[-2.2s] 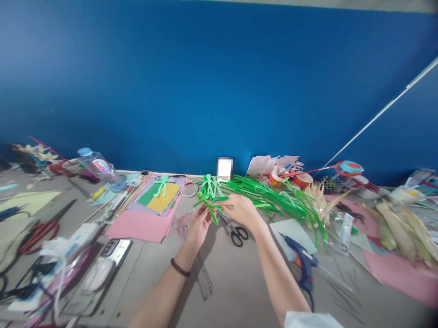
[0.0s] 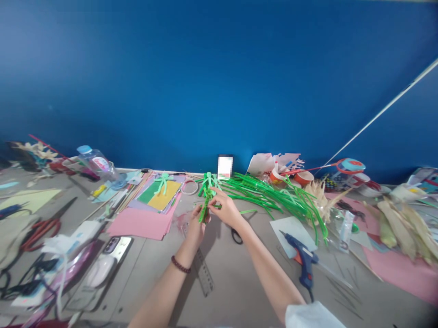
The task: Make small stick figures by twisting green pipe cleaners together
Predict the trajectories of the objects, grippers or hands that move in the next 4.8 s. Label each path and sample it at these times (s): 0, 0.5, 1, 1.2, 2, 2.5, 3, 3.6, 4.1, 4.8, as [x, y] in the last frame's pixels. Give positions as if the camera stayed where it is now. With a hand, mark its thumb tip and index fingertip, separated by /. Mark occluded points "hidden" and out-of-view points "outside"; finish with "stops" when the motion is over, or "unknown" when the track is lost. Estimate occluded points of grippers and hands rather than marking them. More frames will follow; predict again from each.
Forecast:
green twisted stick figure: [207, 201] [210, 203] [211, 202] [212, 201] [208, 203] [210, 202] [218, 194] [229, 183] stops
left hand: [208, 208]/[205, 209] [210, 208]/[211, 212] [209, 207]/[210, 212] [210, 207]/[212, 209] [207, 206]/[207, 207] [209, 206]/[210, 206] [217, 198]/[216, 201] [227, 195]/[225, 189] [222, 195]/[225, 189] [221, 194]/[223, 190]
right hand: [210, 206]/[209, 208] [214, 208]/[214, 208] [214, 207]/[213, 207] [216, 205]/[214, 207] [211, 205]/[208, 203] [211, 204]/[210, 203] [220, 198]/[219, 197] [228, 189]/[228, 192] stops

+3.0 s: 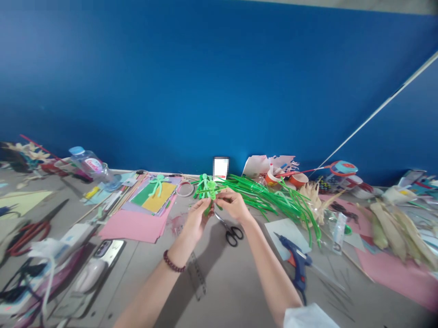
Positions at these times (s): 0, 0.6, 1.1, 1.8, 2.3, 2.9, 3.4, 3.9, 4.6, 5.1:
green twisted stick figure: [212, 196] [223, 185] [221, 187] [221, 186] [222, 188] [218, 191] [222, 191] [224, 189] stops
left hand: [211, 200]/[210, 203] [221, 198]/[219, 191] [216, 198]/[219, 191] [215, 197]/[218, 192] [216, 194]/[218, 194] [219, 198]/[218, 202] [219, 200]/[218, 197] [217, 200]/[222, 196] [216, 196]/[218, 195] [216, 193]/[218, 194]
right hand: [214, 200]/[213, 199] [222, 191]/[222, 195] [220, 192]/[219, 194] [220, 192]/[220, 195] [224, 191]/[221, 196] [223, 196]/[218, 199] [222, 196]/[222, 198] [223, 194]/[226, 200] [222, 194]/[222, 198] [221, 192]/[222, 197]

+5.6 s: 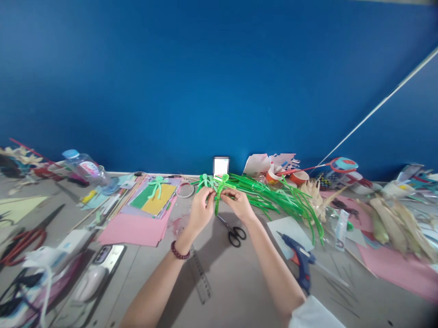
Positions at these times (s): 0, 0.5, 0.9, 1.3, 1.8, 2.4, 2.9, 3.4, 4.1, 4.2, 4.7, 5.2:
left hand: [215, 193]/[217, 197] [219, 195]/[219, 196] [221, 196]/[219, 193] [218, 193]/[217, 196] [219, 196]/[216, 196] [219, 195]/[216, 195] [223, 196]/[221, 197] [220, 195]/[218, 196] [222, 198]/[219, 199] [222, 198]/[220, 199] [223, 198]/[225, 198] [219, 193]/[218, 191]

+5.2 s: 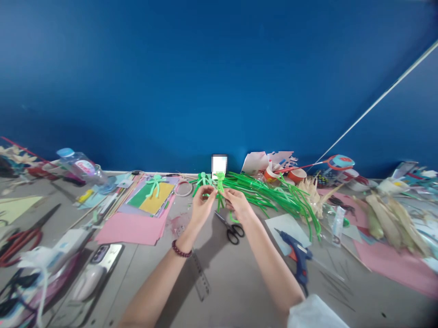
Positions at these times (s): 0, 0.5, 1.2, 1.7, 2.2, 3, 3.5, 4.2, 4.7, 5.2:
green twisted stick figure: [220, 187] [215, 190] [217, 191] [223, 189] [215, 191] [209, 203] [213, 199] [214, 196] [210, 190] [209, 189]
left hand: [217, 191]/[216, 189] [217, 194]/[215, 195] [215, 192]/[216, 194] [220, 202]/[227, 198] [216, 195]/[214, 199] [213, 192]/[210, 197] [213, 190]/[213, 194] [210, 198]/[213, 200] [212, 191]/[213, 191] [207, 190]/[209, 191]
right hand: [220, 191]/[223, 195] [217, 198]/[218, 202] [219, 198]/[220, 201] [222, 197]/[224, 201] [217, 198]/[215, 200] [216, 200]/[212, 204] [221, 196]/[218, 202] [214, 199]/[214, 199] [218, 194]/[219, 194] [215, 196]/[212, 195]

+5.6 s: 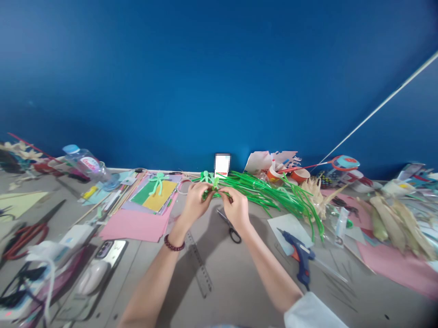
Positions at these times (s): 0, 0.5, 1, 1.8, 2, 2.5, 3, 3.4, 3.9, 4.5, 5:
left hand: [214, 191]/[215, 192] [219, 194]/[218, 194] [218, 193]/[217, 191] [206, 183]/[210, 185] [212, 187]/[215, 192] [217, 190]/[217, 189] stops

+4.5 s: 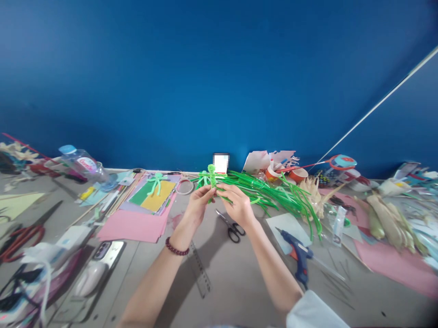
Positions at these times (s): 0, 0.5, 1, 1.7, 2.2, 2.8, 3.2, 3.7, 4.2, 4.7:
green twisted stick figure: [213, 180] [212, 180] [214, 180] [212, 179] [213, 179] [219, 183] stops
right hand: [223, 196]/[215, 194] [224, 196]/[215, 195] [224, 197]/[214, 196] [224, 196]/[213, 194] [223, 196]/[216, 193] [225, 190]/[221, 190] [225, 191]/[220, 192] [225, 191]/[220, 193] [224, 190]/[221, 192] [223, 189]/[223, 189]

